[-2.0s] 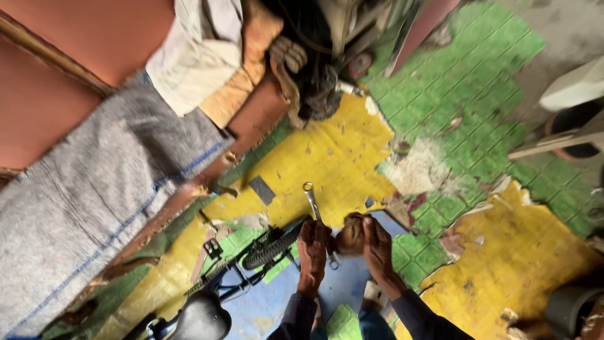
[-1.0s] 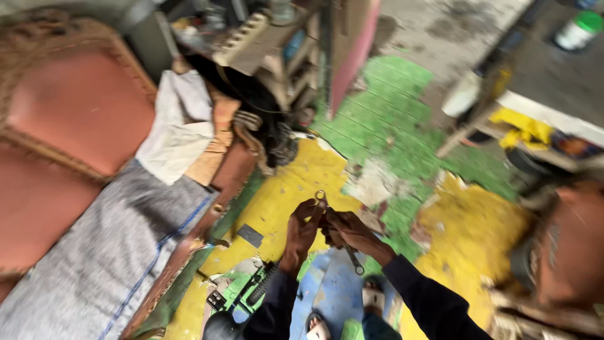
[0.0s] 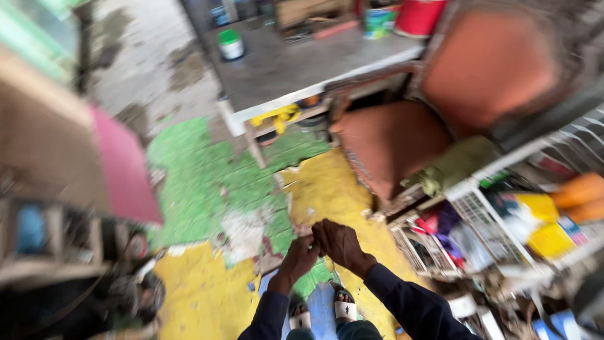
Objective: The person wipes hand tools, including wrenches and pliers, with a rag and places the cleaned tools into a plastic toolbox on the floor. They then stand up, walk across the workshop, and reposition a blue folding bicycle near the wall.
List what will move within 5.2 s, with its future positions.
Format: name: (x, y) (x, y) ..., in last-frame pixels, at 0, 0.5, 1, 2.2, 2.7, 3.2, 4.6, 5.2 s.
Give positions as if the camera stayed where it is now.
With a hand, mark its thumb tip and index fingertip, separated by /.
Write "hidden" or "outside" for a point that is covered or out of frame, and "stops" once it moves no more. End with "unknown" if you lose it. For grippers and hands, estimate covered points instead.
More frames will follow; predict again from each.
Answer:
silver ring wrench: (316, 244) (361, 280) outside hidden hidden hidden hidden hidden
brown rag: (321, 242) (360, 284) outside outside outside outside outside outside
left hand: (320, 241)/(321, 249) (362, 274)/(354, 282) (386, 310)/(382, 318) outside outside outside outside outside
right hand: (316, 230)/(320, 232) (379, 271)/(364, 277) (369, 339)/outside outside outside outside outside outside

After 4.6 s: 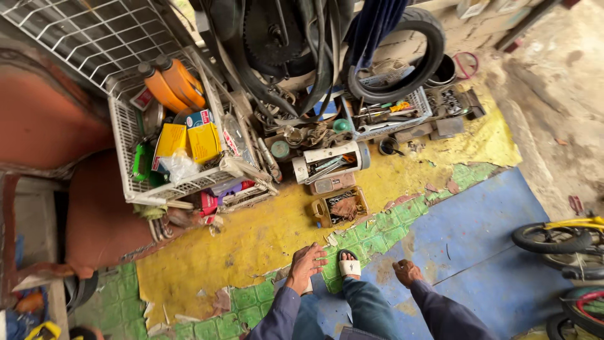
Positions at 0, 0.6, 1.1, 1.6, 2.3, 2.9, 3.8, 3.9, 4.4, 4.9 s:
small clear lidded container: (323, 186) (323, 186) (323, 186) (323, 186) (323, 186) (328, 189) (291, 143) (288, 143) (280, 150) (280, 150)
left hand: (318, 241)/(325, 246) (316, 237)/(319, 244) (339, 222)/(341, 227) (325, 238)/(324, 244) (310, 205)/(310, 208) (317, 181)/(311, 176) (304, 194)/(304, 193) (304, 194)/(304, 193) (306, 203)/(306, 202) (324, 215)/(319, 212)
right hand: (385, 253)/(391, 254) (369, 233)/(372, 235) (394, 235)/(397, 236) (376, 252)/(378, 253) (336, 199)/(342, 195) (328, 185)/(331, 185) (303, 137)/(304, 139) (298, 139)/(300, 138) (342, 177)/(347, 180) (364, 199)/(370, 196)

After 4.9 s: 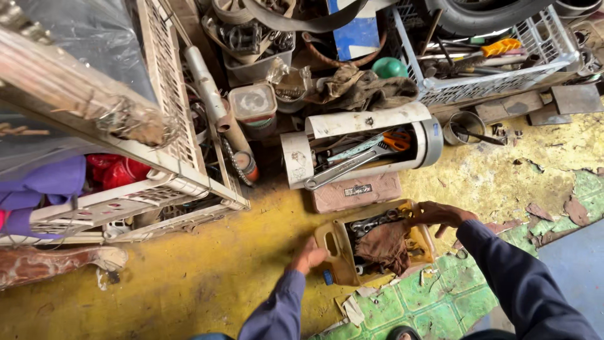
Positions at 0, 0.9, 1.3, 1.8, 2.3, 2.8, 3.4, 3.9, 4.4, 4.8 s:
yellow cut-open jerrycan toolbox: (375, 244) (373, 246) (373, 246) (374, 243) (390, 215) (386, 207) (388, 205) stops
pink tool case: (357, 192) (307, 205) (288, 211) (284, 212) (284, 212) (280, 214) (281, 212) (272, 219) (276, 212) (276, 214)
left hand: (328, 244)/(319, 238) (289, 207)/(256, 207) (299, 227)/(272, 204) (329, 252)/(323, 261) (347, 226)/(341, 236) (313, 203)/(305, 208) (295, 227)/(285, 189) (279, 226)/(276, 195) (283, 216)/(279, 184) (285, 223)/(281, 189)
right hand: (403, 220)/(407, 214) (341, 198)/(339, 194) (362, 212)/(354, 196) (405, 230)/(407, 198) (425, 202)/(435, 206) (412, 188)/(428, 179) (416, 190)/(429, 188) (418, 188)/(432, 186) (421, 188)/(434, 185) (418, 191)/(427, 186)

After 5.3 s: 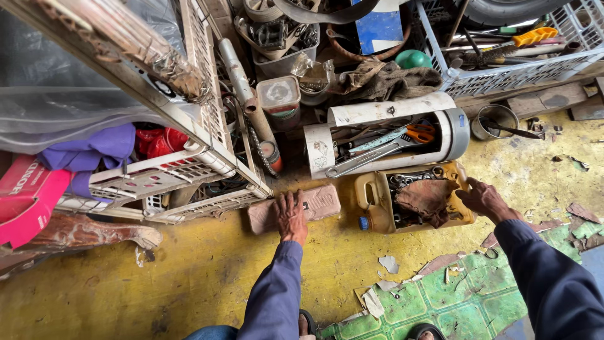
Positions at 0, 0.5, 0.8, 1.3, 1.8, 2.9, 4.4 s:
yellow cut-open jerrycan toolbox: (414, 198) (397, 200) (386, 199) (386, 198) (385, 198) (378, 199) (412, 202)
left hand: (300, 216)/(299, 185) (308, 221)/(300, 187) (307, 221)/(298, 188) (323, 209)/(323, 203) (371, 222)/(372, 211) (361, 211)/(361, 208) outside/(578, 335)
right hand: (450, 189)/(458, 182) (440, 192)/(444, 182) (427, 191)/(431, 185) (488, 218)/(493, 221) (484, 254)/(483, 252) (365, 152)/(368, 144) outside

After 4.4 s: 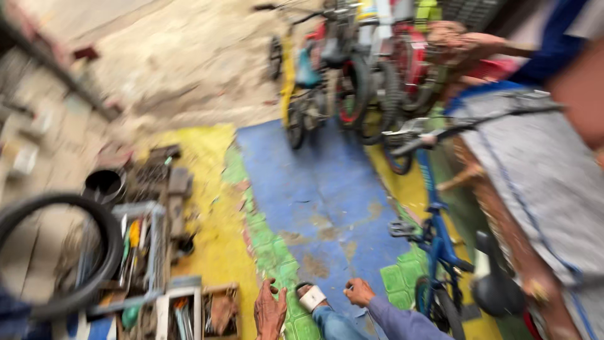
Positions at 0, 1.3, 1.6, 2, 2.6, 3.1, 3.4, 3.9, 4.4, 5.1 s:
blue folding bicycle: (440, 231) (440, 231) (433, 219) (429, 215) (440, 214) (455, 209) (454, 209) (451, 217) (453, 251) (464, 286)
left hand: (285, 290)/(273, 280) (363, 252)/(361, 235) (370, 214)/(368, 198) (366, 184)/(361, 162) (387, 186)/(378, 181) (404, 179)/(399, 175) (399, 177)/(393, 174) (378, 161)/(377, 156) (367, 154)/(367, 151) (374, 220)/(369, 216)
right hand: (341, 290)/(343, 286) (478, 303)/(466, 306) (489, 289)/(477, 305) (498, 261)/(492, 282) (511, 296)/(509, 317) (519, 302)/(514, 330) (517, 303)/(509, 325) (509, 318)/(501, 336) outside outside

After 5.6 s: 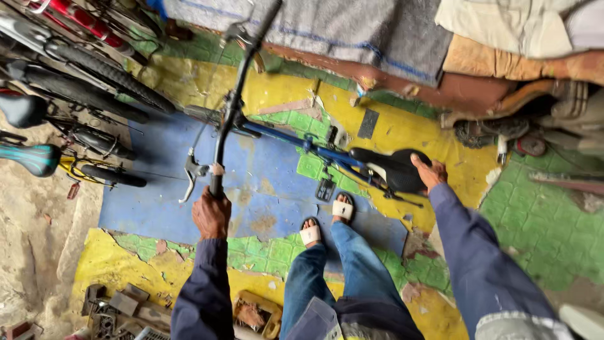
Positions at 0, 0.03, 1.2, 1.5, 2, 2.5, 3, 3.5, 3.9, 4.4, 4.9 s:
blue folding bicycle: (310, 146) (309, 146) (313, 154) (324, 159) (341, 162) (367, 167) (403, 173) (411, 174) (401, 173) (385, 169) (379, 168)
left hand: (219, 192)/(215, 194) (219, 191)/(215, 193) (239, 204)/(234, 209) (254, 211)/(249, 215) (272, 215)/(268, 217) (298, 217)/(292, 223) (342, 222)/(340, 228) (345, 222)/(339, 225) (327, 220)/(321, 223) (307, 210)/(303, 212) (301, 209)/(295, 212)
right hand: (411, 151)/(420, 158) (410, 152)/(418, 158) (416, 166)/(429, 170) (428, 167)/(443, 175) (444, 169)/(460, 176) (469, 179)/(477, 183) (507, 185)/(518, 193) (515, 188)/(524, 196) (507, 186)/(519, 193) (488, 178)/(507, 185) (482, 179)/(497, 184)

